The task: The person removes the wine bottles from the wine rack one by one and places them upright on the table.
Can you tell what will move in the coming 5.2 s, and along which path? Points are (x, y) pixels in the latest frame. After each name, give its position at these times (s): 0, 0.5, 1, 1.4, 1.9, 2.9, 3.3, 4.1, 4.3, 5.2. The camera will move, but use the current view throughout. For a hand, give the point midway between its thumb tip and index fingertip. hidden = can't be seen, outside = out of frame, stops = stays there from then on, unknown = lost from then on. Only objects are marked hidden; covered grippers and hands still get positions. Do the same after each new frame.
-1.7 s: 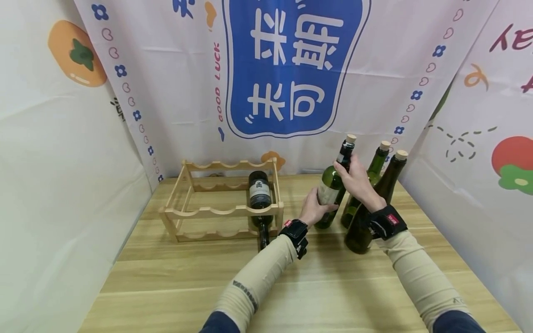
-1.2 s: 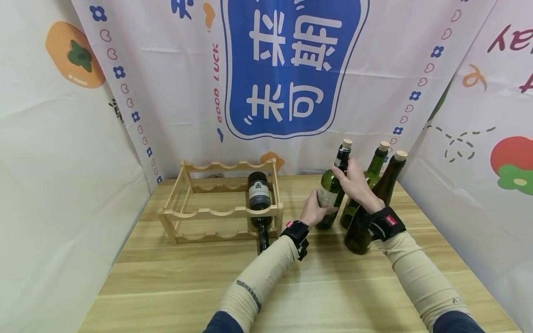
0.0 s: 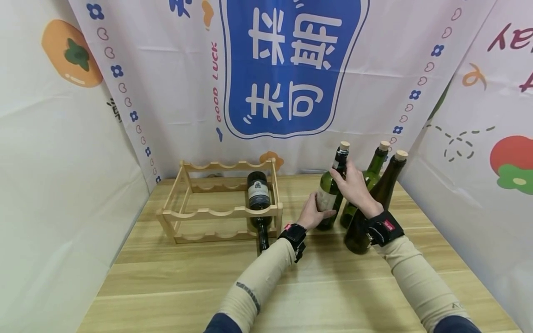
dark wine bottle with white and blue label: (260, 205) (260, 205) (260, 205) (256, 205) (257, 206) (260, 207) (260, 207) (257, 207) (257, 209) (258, 217)
left hand: (320, 200) (309, 207) (273, 228) (255, 228) (249, 228) (258, 235) (262, 236) (260, 238) (258, 240) (256, 250)
right hand: (328, 163) (334, 169) (264, 199) (257, 207) (256, 208) (256, 208) (256, 209) (256, 209) (256, 209) (259, 230)

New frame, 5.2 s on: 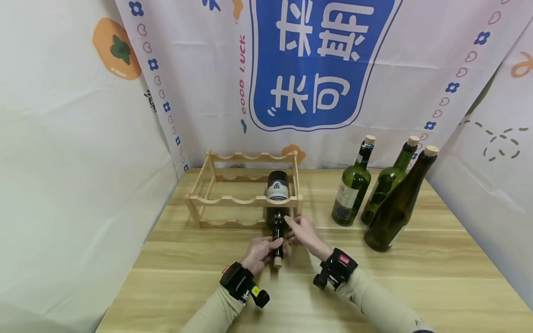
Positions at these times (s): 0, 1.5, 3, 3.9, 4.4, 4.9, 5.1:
dark wine bottle with white and blue label: (278, 208) (275, 223) (267, 236) (265, 240) stops
left hand: (275, 239) (268, 258) (250, 271) (245, 274) (242, 277) (239, 271) (240, 270)
right hand: (279, 220) (271, 221) (264, 230) (263, 235) (263, 241) (274, 240) (273, 236)

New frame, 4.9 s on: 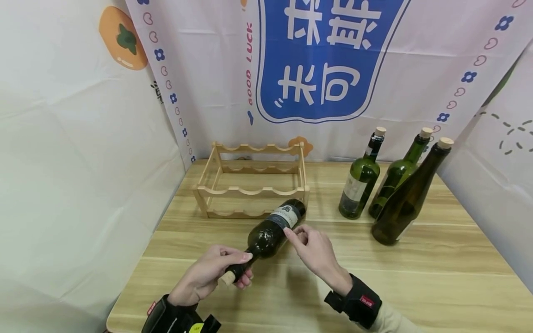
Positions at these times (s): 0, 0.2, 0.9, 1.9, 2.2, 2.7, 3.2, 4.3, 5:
dark wine bottle with white and blue label: (271, 234) (271, 235) (283, 239) (302, 238) (307, 234) (311, 231) (312, 228) (312, 220) (317, 215)
left hand: (246, 262) (247, 262) (257, 273) (276, 278) (282, 273) (289, 267) (290, 261) (294, 249) (298, 226)
right hand: (280, 233) (280, 229) (300, 218) (316, 215) (320, 212) (324, 209) (325, 205) (298, 232) (292, 224)

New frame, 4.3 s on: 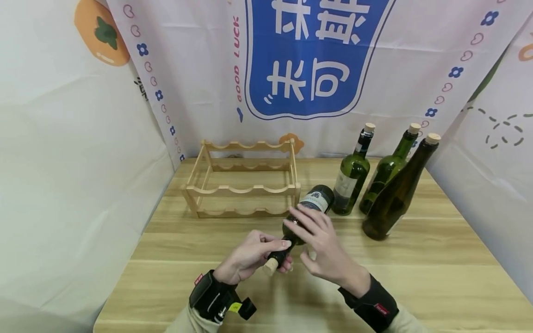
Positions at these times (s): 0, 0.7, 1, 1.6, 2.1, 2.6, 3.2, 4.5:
dark wine bottle with white and blue label: (303, 219) (307, 214) (310, 211) (321, 198) (337, 194) (349, 192) (357, 191) (361, 194)
left hand: (284, 249) (288, 225) (286, 219) (311, 210) (320, 208) (330, 207) (339, 207) (347, 209)
right hand: (289, 231) (282, 223) (290, 217) (309, 190) (334, 171) (353, 165) (361, 162) (359, 167)

